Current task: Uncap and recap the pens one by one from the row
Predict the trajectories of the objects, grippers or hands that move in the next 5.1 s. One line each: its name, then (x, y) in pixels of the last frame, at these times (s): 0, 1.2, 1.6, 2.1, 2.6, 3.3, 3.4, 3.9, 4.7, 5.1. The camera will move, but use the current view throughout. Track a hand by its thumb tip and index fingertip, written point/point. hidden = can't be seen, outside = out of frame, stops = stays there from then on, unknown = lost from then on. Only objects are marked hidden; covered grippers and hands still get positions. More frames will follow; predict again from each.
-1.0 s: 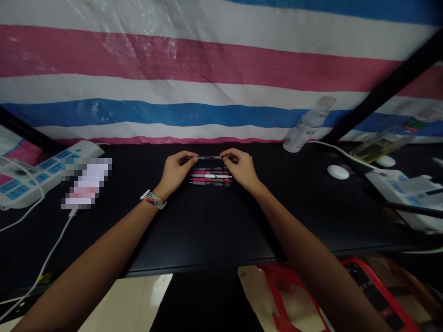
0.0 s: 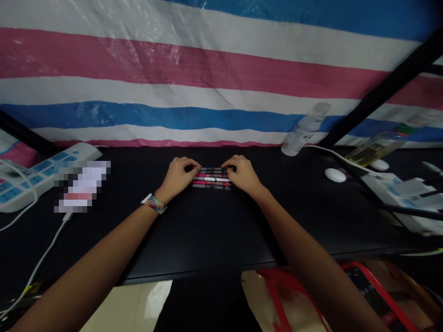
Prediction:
black pen with grey grip: (211, 187) (211, 187) (211, 187) (202, 187) (202, 200) (212, 178) (216, 173) (211, 160) stops
left hand: (198, 167)/(201, 169) (203, 160)/(207, 163) (200, 161)/(205, 164) (196, 160)/(200, 164) (196, 160)/(200, 165) (197, 156)/(204, 161) (205, 162)/(208, 166) (199, 157)/(198, 159) (198, 159)/(203, 158) (203, 163)/(207, 161)
right hand: (231, 168)/(220, 168) (222, 165)/(215, 162) (219, 165)/(212, 165) (205, 188)/(204, 195) (203, 193)/(204, 194) (209, 180)/(207, 182) (212, 172)/(210, 175) (226, 157)/(223, 159) stops

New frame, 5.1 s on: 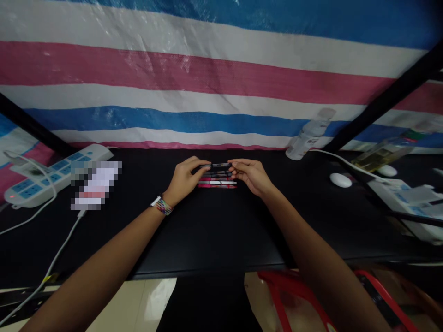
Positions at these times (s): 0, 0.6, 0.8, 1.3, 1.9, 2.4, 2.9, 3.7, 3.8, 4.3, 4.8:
left hand: (209, 166)/(213, 164) (210, 168)/(213, 167) (208, 166)/(211, 165) (206, 164)/(206, 174) (205, 159)/(204, 167) (204, 159)/(201, 168) (201, 156)/(198, 170) (196, 158)/(196, 155) (196, 158)/(196, 155) (196, 158)/(195, 155) (201, 160)/(197, 170)
right hand: (229, 163)/(228, 162) (230, 166)/(229, 165) (230, 167)/(227, 166) (226, 167)/(225, 166) (232, 162)/(230, 161) (234, 162)/(231, 160) (233, 161)/(231, 160) (243, 158)/(240, 157) (243, 158)/(240, 157) (243, 158)/(241, 158) (232, 162)/(231, 160)

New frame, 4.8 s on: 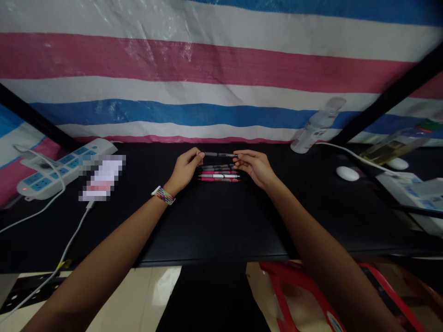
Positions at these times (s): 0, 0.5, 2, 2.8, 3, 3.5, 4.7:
left hand: (204, 154)/(201, 164) (205, 153)/(202, 164) (205, 153)/(207, 155) (208, 156)/(207, 152) stops
right hand: (236, 155)/(234, 153) (232, 157)/(232, 155) (234, 154)/(234, 152) (240, 152)/(234, 147) (240, 151)/(234, 145) (243, 147)/(235, 141) (242, 151)/(242, 142)

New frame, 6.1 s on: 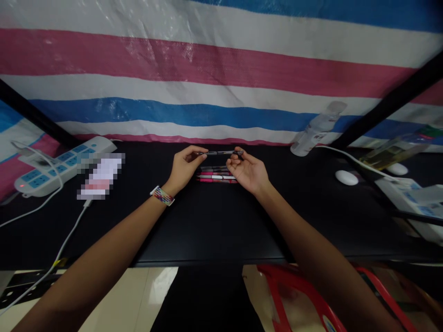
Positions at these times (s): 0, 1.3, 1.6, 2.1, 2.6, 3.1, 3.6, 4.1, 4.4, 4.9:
black pen with grey grip: (219, 153) (217, 164) stops
pink-red pen: (217, 182) (217, 182) (217, 182) (217, 182) (210, 185) (215, 167) (217, 160) stops
left hand: (208, 155)/(208, 151) (204, 163)/(207, 162) (204, 162)/(208, 162) (203, 161)/(208, 162) (202, 157)/(206, 160) (213, 161)/(214, 165) (210, 160)/(212, 159) (208, 158)/(209, 157) stops
right hand: (240, 150)/(239, 144) (233, 163)/(224, 163) (236, 164)/(224, 164) (221, 171)/(218, 177) (212, 187)/(209, 187) (222, 170)/(215, 170) (228, 160)/(226, 162) (230, 158)/(230, 155) stops

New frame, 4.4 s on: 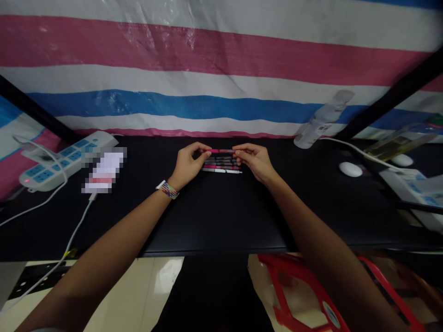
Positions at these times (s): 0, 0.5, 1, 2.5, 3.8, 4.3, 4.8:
left hand: (210, 152)/(211, 151) (209, 151)/(210, 150) (211, 151)/(218, 149) (206, 144)/(205, 155) (208, 152)/(203, 146) (205, 149)/(200, 143) (207, 146)/(205, 146)
right hand: (233, 152)/(232, 149) (233, 151)/(232, 148) (232, 151)/(232, 147) (236, 147)/(236, 145) (241, 147)/(241, 144) (251, 144)/(246, 141) (236, 148)/(234, 145)

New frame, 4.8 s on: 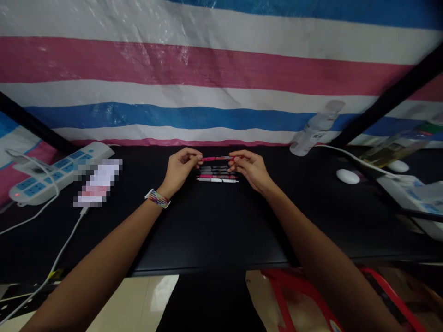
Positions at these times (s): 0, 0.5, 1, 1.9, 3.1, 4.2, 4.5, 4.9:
left hand: (204, 156)/(201, 155) (202, 154)/(203, 153) (206, 161)/(205, 147) (207, 158)/(205, 151) (207, 157)/(206, 153) (208, 158)/(206, 154) (207, 155)/(207, 153) (200, 160)/(205, 158)
right hand: (232, 157)/(230, 155) (232, 157)/(230, 155) (231, 157)/(229, 155) (242, 150)/(229, 150) (242, 148)/(239, 142) (239, 147)/(235, 144) (236, 150)/(236, 148) (234, 161)/(227, 160)

